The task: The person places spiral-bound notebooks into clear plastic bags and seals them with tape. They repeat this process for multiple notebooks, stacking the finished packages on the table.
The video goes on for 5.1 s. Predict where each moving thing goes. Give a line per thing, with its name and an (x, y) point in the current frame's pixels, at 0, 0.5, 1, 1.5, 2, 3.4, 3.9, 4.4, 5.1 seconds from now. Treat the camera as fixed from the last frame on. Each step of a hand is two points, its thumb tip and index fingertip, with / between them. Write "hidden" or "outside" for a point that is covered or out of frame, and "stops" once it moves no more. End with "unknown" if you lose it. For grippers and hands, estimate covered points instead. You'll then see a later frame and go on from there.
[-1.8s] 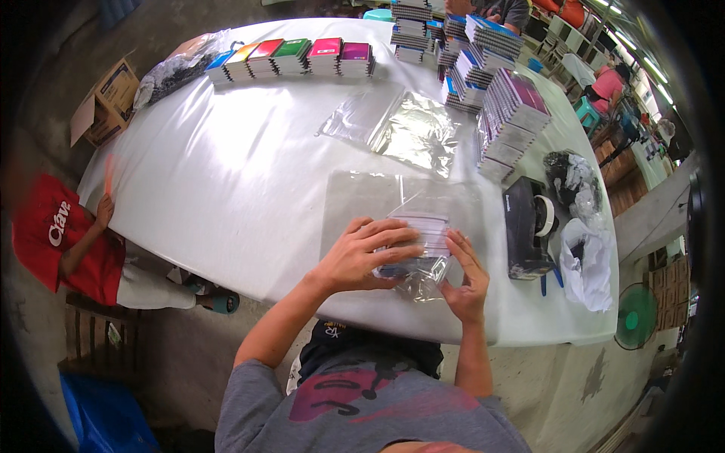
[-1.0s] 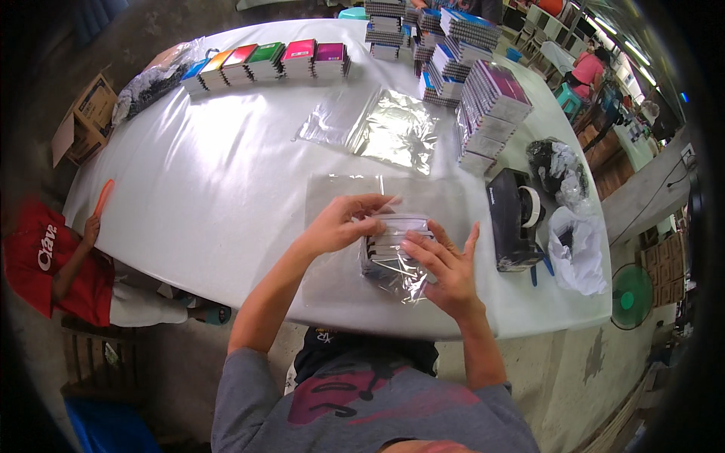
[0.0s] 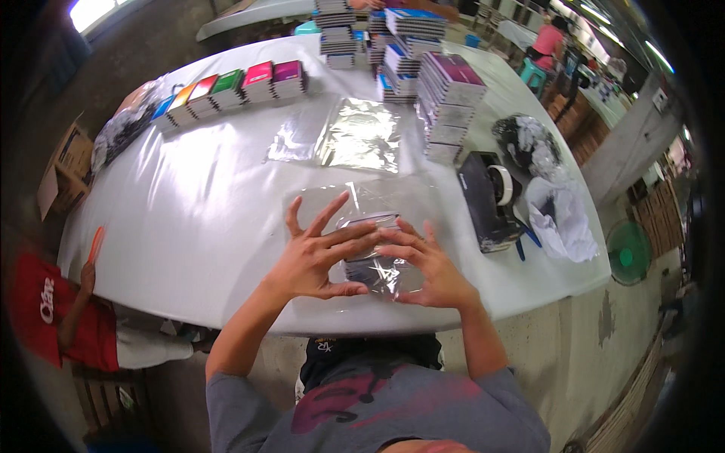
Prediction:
left hand: (369, 288)/(374, 238) (355, 286)/(379, 243) (350, 282)/(377, 243) (348, 284)/(377, 245) (345, 294)/(386, 255) (377, 246)/(343, 199) (369, 220)/(366, 216) (367, 227)/(360, 219) (370, 260)/(378, 234)
right hand: (395, 294)/(385, 249) (512, 221)/(512, 225) (522, 235)/(517, 234) (525, 245)/(529, 245) (406, 232)/(401, 159) (388, 243)/(388, 230) (381, 226)/(379, 208) (381, 221)/(383, 218) (416, 252)/(396, 243)

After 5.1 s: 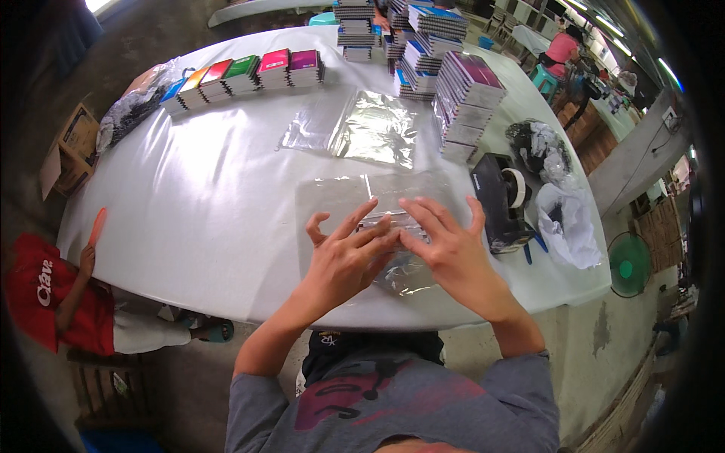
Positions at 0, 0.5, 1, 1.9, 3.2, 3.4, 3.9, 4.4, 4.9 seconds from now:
plastic-wrapped stack of spiral notebooks: (390, 242) (394, 238) (392, 237) (398, 231) (399, 240) (395, 239) (396, 235) (397, 234) (347, 268)
left hand: (384, 253)/(395, 227) (382, 257)/(394, 239) (382, 257)/(393, 238) (397, 253)/(408, 232) (391, 261)/(403, 231) (385, 263)/(399, 229) (417, 249)/(419, 194) (392, 276)/(362, 217) (382, 273)/(347, 220)
right hand: (430, 248)/(412, 238) (524, 221)/(520, 227) (536, 229)/(526, 235) (537, 258)/(539, 248) (409, 242)/(393, 259) (401, 244)/(390, 266) (380, 275)/(386, 288) (415, 249)/(420, 216) (452, 236)/(458, 195)

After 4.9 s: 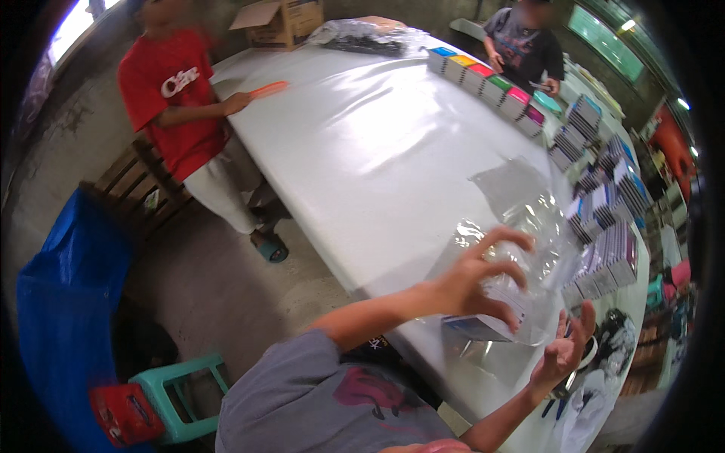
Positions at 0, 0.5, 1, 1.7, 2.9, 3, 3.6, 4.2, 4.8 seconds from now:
plastic-wrapped stack of spiral notebooks: (487, 311) (501, 328) (500, 329) (492, 325) (500, 322) (501, 322) stops
left hand: (502, 334)/(517, 282) (480, 375)/(496, 263) (458, 352)/(470, 256) (455, 339)/(502, 325) (442, 336)/(505, 336) (442, 337)/(505, 337) (441, 331)/(509, 336) (443, 330)/(511, 336) (503, 338)/(507, 328)
right hand: (546, 349)/(567, 326) (492, 376)/(536, 318) (490, 373)/(545, 345) (471, 371)/(488, 337) (566, 385)/(558, 387) (566, 385)/(558, 387) (564, 398)/(562, 396) (521, 328)/(555, 284) (523, 341)/(563, 320)

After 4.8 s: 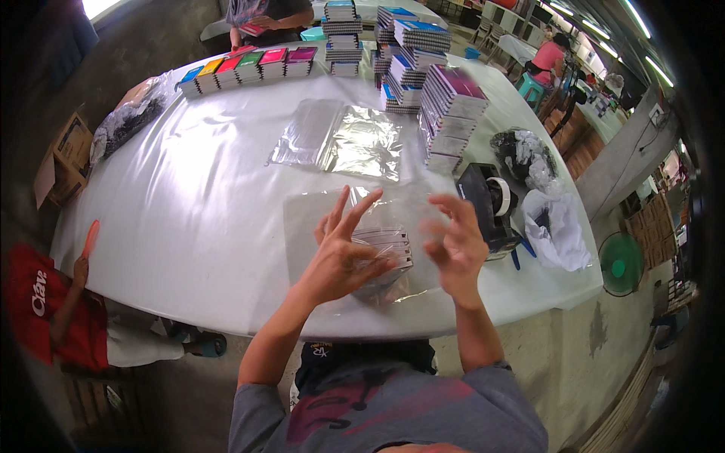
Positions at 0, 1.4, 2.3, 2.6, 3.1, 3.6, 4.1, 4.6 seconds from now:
left hand: (391, 269)/(387, 258) (383, 250)/(341, 188) (380, 250)/(342, 190) (380, 249)/(341, 191) (381, 249)/(353, 197) (380, 225)/(369, 227) (367, 175)/(355, 156) (366, 231)/(364, 229)
right hand: (405, 260)/(421, 212) (385, 211)/(379, 202) (402, 185)/(395, 166) (404, 227)/(388, 206) (407, 172)/(406, 146) (376, 247)/(375, 232) (379, 242)/(377, 234) (378, 232)/(374, 230)

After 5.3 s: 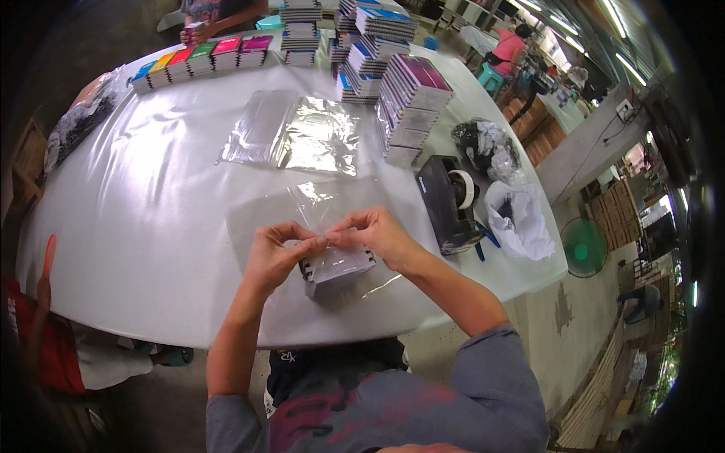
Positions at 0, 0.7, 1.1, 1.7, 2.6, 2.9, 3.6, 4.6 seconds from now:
left hand: (320, 244)/(317, 244) (327, 257)/(302, 185) (329, 274)/(330, 227) (330, 278)/(338, 258) (328, 279)/(337, 257) (330, 282)/(340, 257) (335, 286)/(328, 250) (324, 290)/(345, 250)
right hand: (332, 240)/(327, 235) (335, 246)/(337, 238) (366, 275)/(348, 260) (483, 221)/(480, 225) (489, 256)/(485, 259) (482, 262)/(482, 261) (356, 261)/(340, 274) (348, 275)/(344, 292)

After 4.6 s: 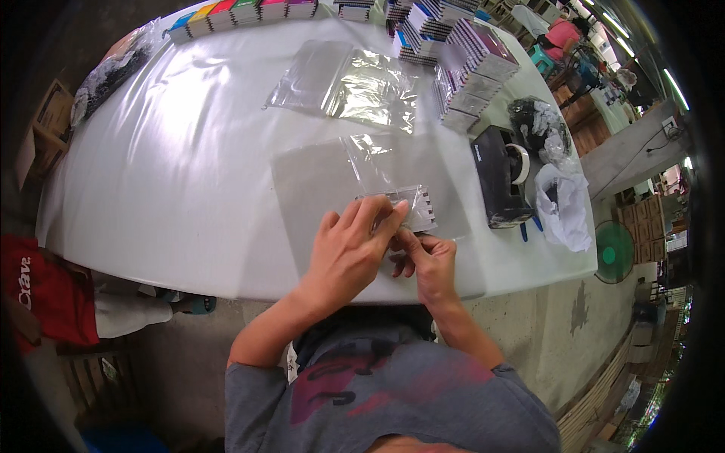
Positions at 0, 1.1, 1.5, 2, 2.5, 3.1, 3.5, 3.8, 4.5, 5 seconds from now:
plastic-wrapped stack of spiral notebooks: (399, 216) (413, 207) (427, 186) (515, 22) hidden hidden hidden hidden hidden hidden
left hand: (375, 244)/(404, 204) (371, 258)/(324, 190) (350, 246)/(316, 202) (346, 250)/(315, 207) unknown
right hand: (402, 231)/(394, 249) (416, 241)/(447, 152) (426, 212)/(441, 171) (531, 11)/(518, 11) (520, 19)/(531, 12) (394, 206)/(379, 170) (579, 44)/outside outside outside outside

